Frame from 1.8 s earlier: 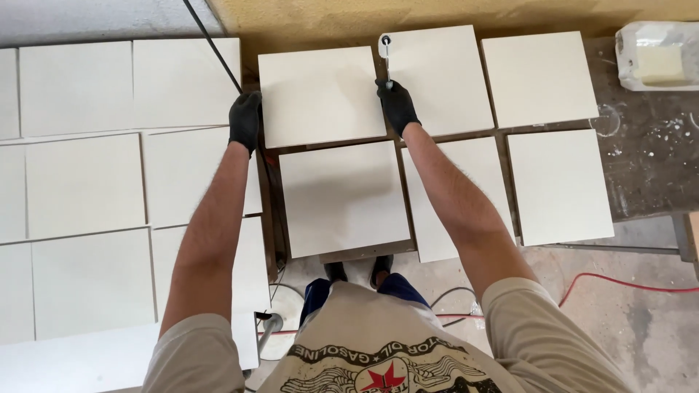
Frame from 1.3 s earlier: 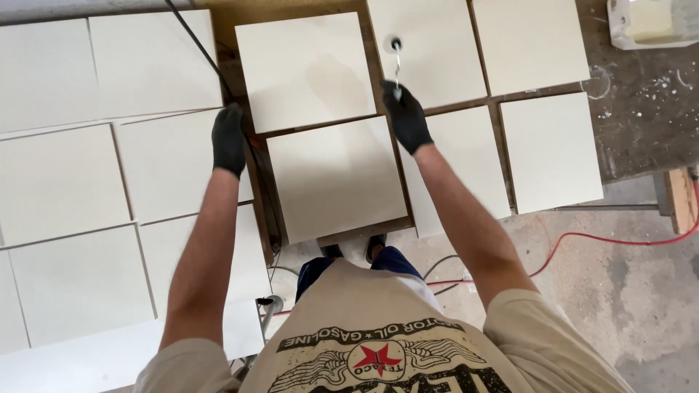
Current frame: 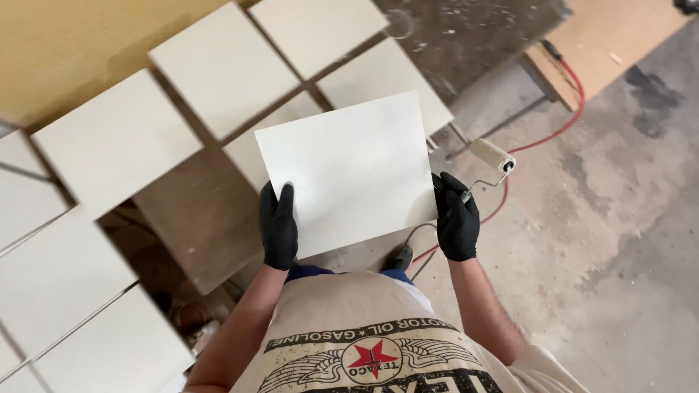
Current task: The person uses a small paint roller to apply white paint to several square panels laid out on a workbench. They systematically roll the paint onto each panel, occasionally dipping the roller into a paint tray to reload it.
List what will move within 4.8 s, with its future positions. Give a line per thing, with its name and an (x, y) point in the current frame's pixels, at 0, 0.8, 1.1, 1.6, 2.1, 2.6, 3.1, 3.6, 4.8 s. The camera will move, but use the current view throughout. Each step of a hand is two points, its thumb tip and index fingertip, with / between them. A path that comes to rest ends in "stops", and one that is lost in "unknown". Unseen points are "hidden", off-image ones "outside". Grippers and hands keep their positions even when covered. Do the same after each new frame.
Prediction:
small paint roller: (490, 167) (604, 20) outside outside stops
white square panel: (348, 172) (504, 46) (476, 34) (488, 33) (494, 21) stops
left hand: (293, 172)/(273, 170) (476, 60)/(436, 57) (461, 45)/(423, 49) (465, 29)/(444, 10) (525, 46)/(510, 29) (517, 57)/(507, 34) (516, 60)/(509, 38) (490, 40)/(477, 22) (526, 62)/(516, 43)
right hand: (450, 190)/(448, 179) (578, 42)/(576, 38) (544, 19)/(536, 15) outside outside/(497, 0) outside stops

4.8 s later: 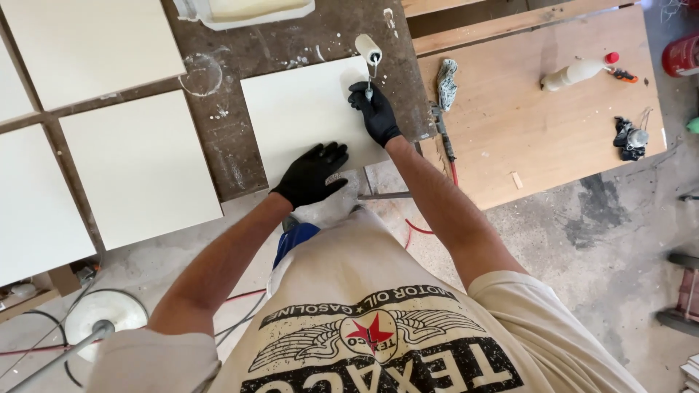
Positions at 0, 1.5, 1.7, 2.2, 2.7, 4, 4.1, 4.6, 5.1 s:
small paint roller: (370, 60) (367, 54) (367, 59) (380, 51) (467, 110) (384, 69) (376, 62) outside outside
left hand: (344, 178)/(344, 151) (311, 116)/(300, 88) (371, 211)/(373, 179) (385, 194)/(380, 151) (376, 102)/(355, 55) (337, 203)/(328, 174) (315, 182)/(315, 169) (210, 25)/(182, 13) (223, 28)/(201, 10)
right hand: (354, 88)/(351, 86) (356, 88)/(350, 88) (354, 86)/(350, 85) (367, 83)/(359, 84) (435, 140)/(418, 133) (360, 96)/(352, 95) (356, 95)/(349, 96) (307, 33)/(307, 19) outside

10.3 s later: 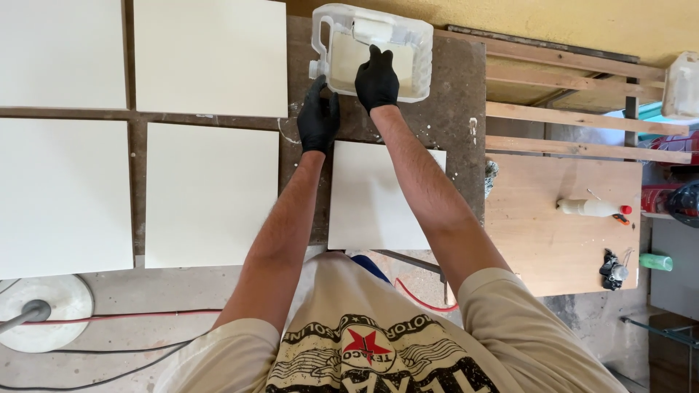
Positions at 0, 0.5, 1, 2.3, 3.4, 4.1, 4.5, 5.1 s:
small paint roller: (371, 34) (372, 39) (374, 29) (372, 28) (412, 195) (356, 158) (350, 201) (343, 213)
left hand: (333, 94)/(323, 76) (334, 93)/(323, 75) (333, 93)/(322, 75) (333, 93)/(321, 75) (323, 100)/(311, 80) (311, 248)/(310, 237) (310, 246)/(307, 219) (301, 238)/(301, 212)
right hand: (367, 61)/(371, 46) (368, 63)/(372, 48) (367, 58)/(372, 42) (367, 57)/(372, 41) (419, 234)/(419, 214) (360, 192)/(358, 185) (355, 242)/(353, 235) (334, 251)/(341, 231)

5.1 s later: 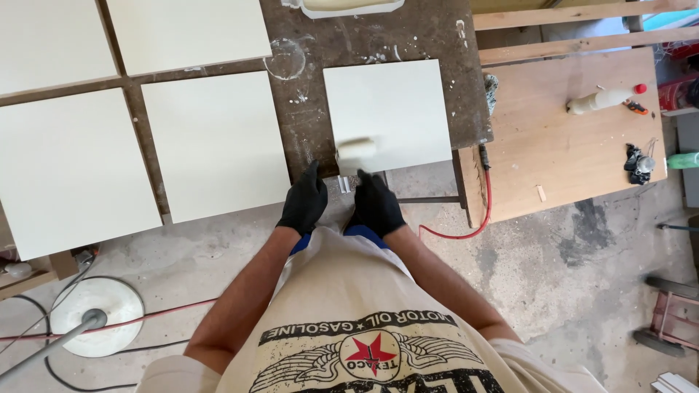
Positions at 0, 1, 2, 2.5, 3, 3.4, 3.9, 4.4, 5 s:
small paint roller: (356, 154) (383, 154) (408, 152) (411, 155) (476, 142) (442, 161) (440, 155) (428, 79) (418, 69)
left hand: (322, 182)/(317, 158) (317, 176)/(315, 159) (315, 172)/(314, 165) (314, 168)/(313, 164) (313, 142)/(315, 132) (308, 117)/(308, 101) (309, 117)/(308, 101) (302, 114)/(302, 99) (297, 113)/(297, 98)
right hand: (356, 192)/(358, 171) (411, 162)/(406, 155) (438, 158)/(431, 153) (442, 160)/(435, 155) (487, 171)/(490, 156) (452, 190)/(445, 174) (452, 179)/(446, 167) (432, 103)/(429, 96) (430, 99)/(429, 94)

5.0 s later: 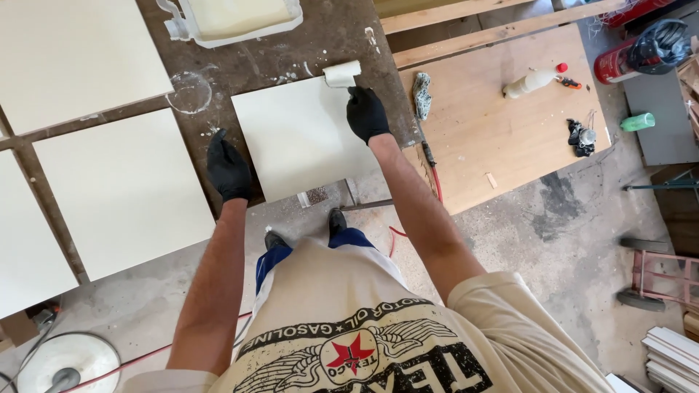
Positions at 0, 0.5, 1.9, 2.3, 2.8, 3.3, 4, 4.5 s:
small paint roller: (342, 76) (377, 174) (312, 91) (284, 101) (255, 109) (262, 93) (288, 185) (189, 126)
left hand: (212, 143)/(211, 127) (226, 145)/(221, 128) (235, 152)/(230, 135) (236, 150)/(232, 135) (241, 151)/(230, 133) (236, 150)/(226, 134) (205, 179)/(212, 166) (202, 328)/(199, 314)
right hand: (359, 105)/(359, 99) (398, 200)/(387, 189) (341, 85)/(330, 87) (310, 90)/(301, 93) (279, 100)/(275, 97) (289, 96)/(284, 90) (293, 225)/(290, 209) (228, 161)/(218, 143)

